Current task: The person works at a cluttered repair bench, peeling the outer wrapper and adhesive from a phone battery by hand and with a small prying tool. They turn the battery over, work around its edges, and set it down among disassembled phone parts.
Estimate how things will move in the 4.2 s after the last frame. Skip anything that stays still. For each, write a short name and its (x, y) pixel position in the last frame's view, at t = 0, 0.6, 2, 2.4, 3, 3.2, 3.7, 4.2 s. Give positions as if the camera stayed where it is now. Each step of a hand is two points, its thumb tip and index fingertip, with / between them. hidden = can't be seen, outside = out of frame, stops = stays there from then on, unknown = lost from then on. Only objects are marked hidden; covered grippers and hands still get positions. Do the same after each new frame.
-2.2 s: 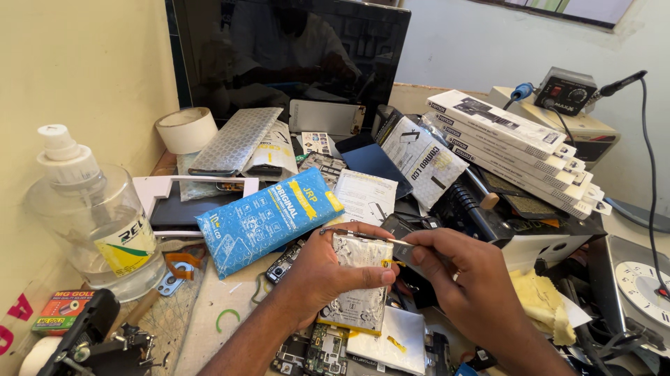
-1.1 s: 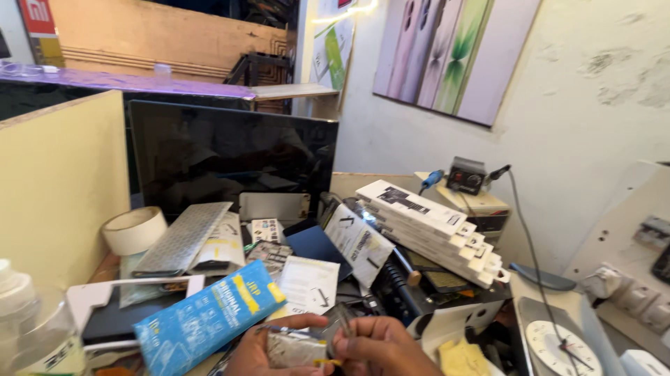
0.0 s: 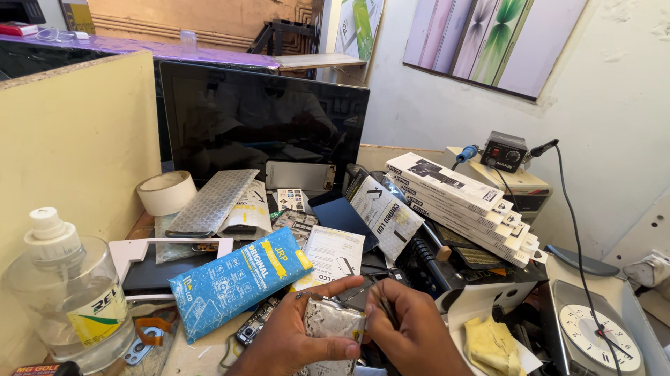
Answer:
silver phone battery with yellow tape: (332, 336) (336, 326) hidden (338, 345) (338, 320) (327, 308) (328, 305) (319, 302)
left hand: (353, 352)/(361, 286) (349, 344)/(359, 318) unknown
right hand: (370, 310)/(372, 314) (396, 298)/(397, 279) (536, 158)/(527, 147) (522, 167)/(528, 157) (417, 224)/(422, 212) (389, 268)/(394, 266) (360, 290)/(353, 285) (360, 306)/(362, 313)

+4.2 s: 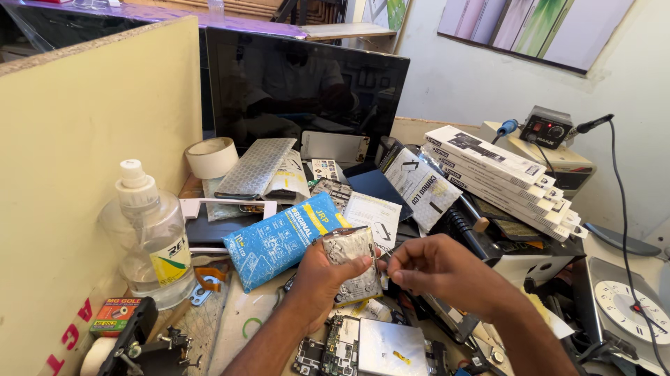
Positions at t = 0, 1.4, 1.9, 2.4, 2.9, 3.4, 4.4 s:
silver phone battery with yellow tape: (353, 265) (368, 243) (379, 249) (388, 257) (394, 263) (401, 262) (407, 261)
left hand: (369, 259)/(371, 241) (360, 247)/(361, 235) (365, 246)/(367, 233) (354, 237)/(362, 239) (357, 242)/(364, 248) (356, 261)/(364, 239) (360, 256)/(367, 242)
right hand: (392, 271)/(394, 278) (377, 249)/(367, 249) (389, 249)/(382, 245) (395, 258)/(383, 252) (405, 263)/(391, 255) (412, 260)/(398, 257) (418, 256)/(401, 252)

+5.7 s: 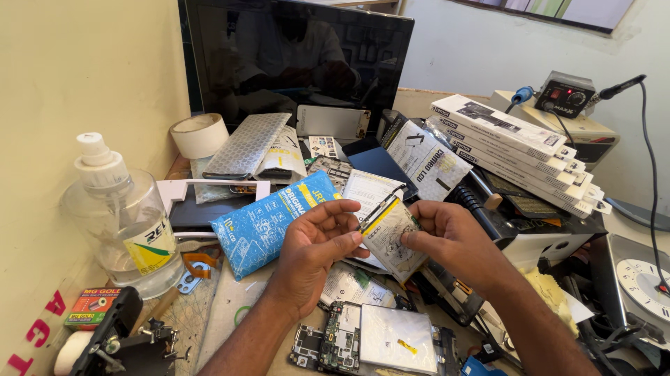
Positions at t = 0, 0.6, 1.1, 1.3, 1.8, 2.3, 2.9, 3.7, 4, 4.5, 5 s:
silver phone battery with yellow tape: (397, 239) (386, 238) (379, 240) (381, 238) (380, 239) (379, 240) (380, 235) (378, 233) (379, 233) (377, 234) (378, 241)
left hand: (358, 236)/(360, 208) (344, 224)/(337, 210) (340, 220)/(324, 214) (338, 216)/(328, 207) (342, 216)/(336, 209) (340, 218)/(333, 218) (334, 216)/(340, 212) (345, 223)/(338, 219) (346, 221)/(340, 222) (340, 217)/(340, 204) (356, 225)/(354, 217)
right hand: (403, 239)/(392, 231) (392, 247)/(398, 233) (383, 252)/(391, 236) (384, 247)/(392, 234) (385, 248)/(394, 232) (384, 251)/(393, 236) (384, 243)/(393, 231) (381, 239)/(387, 224) (381, 238)/(387, 224) (382, 240)/(385, 225) (378, 243)/(383, 227)

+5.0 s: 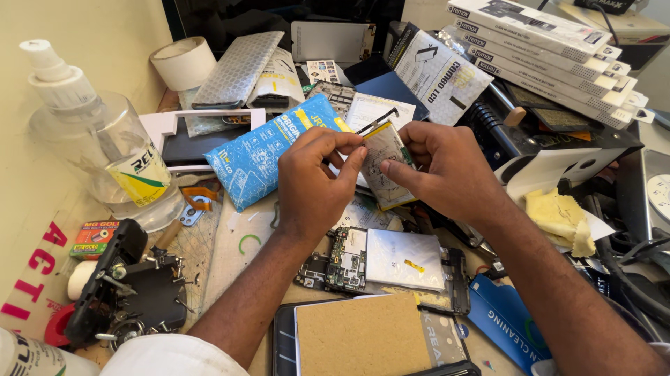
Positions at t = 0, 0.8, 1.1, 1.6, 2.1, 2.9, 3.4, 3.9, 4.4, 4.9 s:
silver phone battery with yellow tape: (386, 166) (386, 165) (388, 161) (390, 161) (387, 163) (414, 171) (421, 171) (424, 174) (435, 175) (432, 177)
left hand: (362, 150)/(360, 141) (355, 148)/(353, 146) (361, 150)/(353, 139) (358, 147)/(351, 139) (350, 151)/(339, 132) (364, 161)/(376, 155) (372, 168)/(386, 159) (379, 177)/(385, 165) (387, 180)/(388, 157) (380, 164)/(376, 152)
right hand: (386, 169)/(392, 152) (387, 167)/(393, 152) (387, 163)/(393, 147) (388, 162)/(393, 144) (391, 165)/(395, 154) (422, 155)/(398, 151) (428, 154)/(400, 153) (426, 158)/(402, 161) (433, 154)/(410, 149) (419, 141)/(407, 158)

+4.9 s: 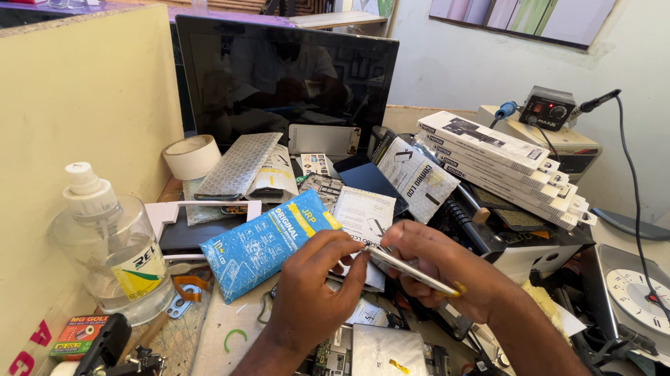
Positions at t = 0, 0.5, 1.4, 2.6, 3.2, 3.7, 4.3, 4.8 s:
silver phone battery with yellow tape: (412, 272) (380, 261) (406, 265) (400, 239) (396, 239) (396, 242) (396, 245) (399, 249)
left hand: (364, 259)/(360, 248) (352, 257)/(349, 248) (359, 272)/(363, 261) (361, 275)/(365, 252) (362, 275)/(364, 257) (361, 277)/(357, 246) (360, 281)/(362, 249) (356, 262)/(361, 265)
right hand: (399, 238)/(389, 250) (381, 277)/(380, 260) (418, 244)/(382, 253) (397, 250)/(400, 250) (395, 250)/(400, 246) (395, 251)/(399, 245) (398, 253)/(398, 249) (402, 255)/(401, 249)

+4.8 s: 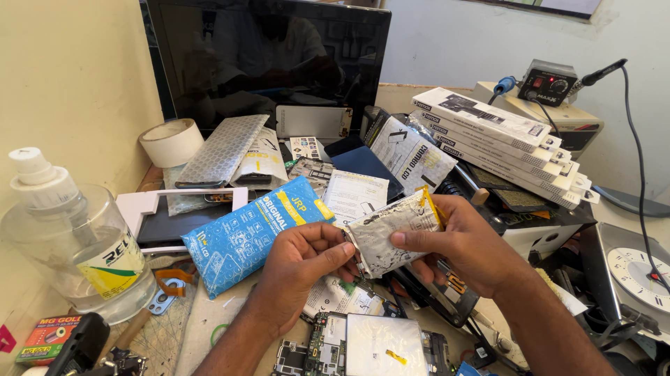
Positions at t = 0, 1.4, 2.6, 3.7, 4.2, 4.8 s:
silver phone battery with yellow tape: (394, 233) (397, 237) (397, 240) (377, 239) (388, 238) (330, 221)
left hand: (349, 247)/(354, 250) (350, 240)/(355, 239) (351, 251)/(356, 241) (345, 251)/(348, 238) (348, 241)/(354, 226) (288, 207)/(290, 194)
right hand: (396, 239)/(396, 232) (389, 234)/(388, 220) (392, 231)/(388, 219) (372, 232)/(382, 197) (370, 250)/(377, 223) (467, 291)/(473, 295)

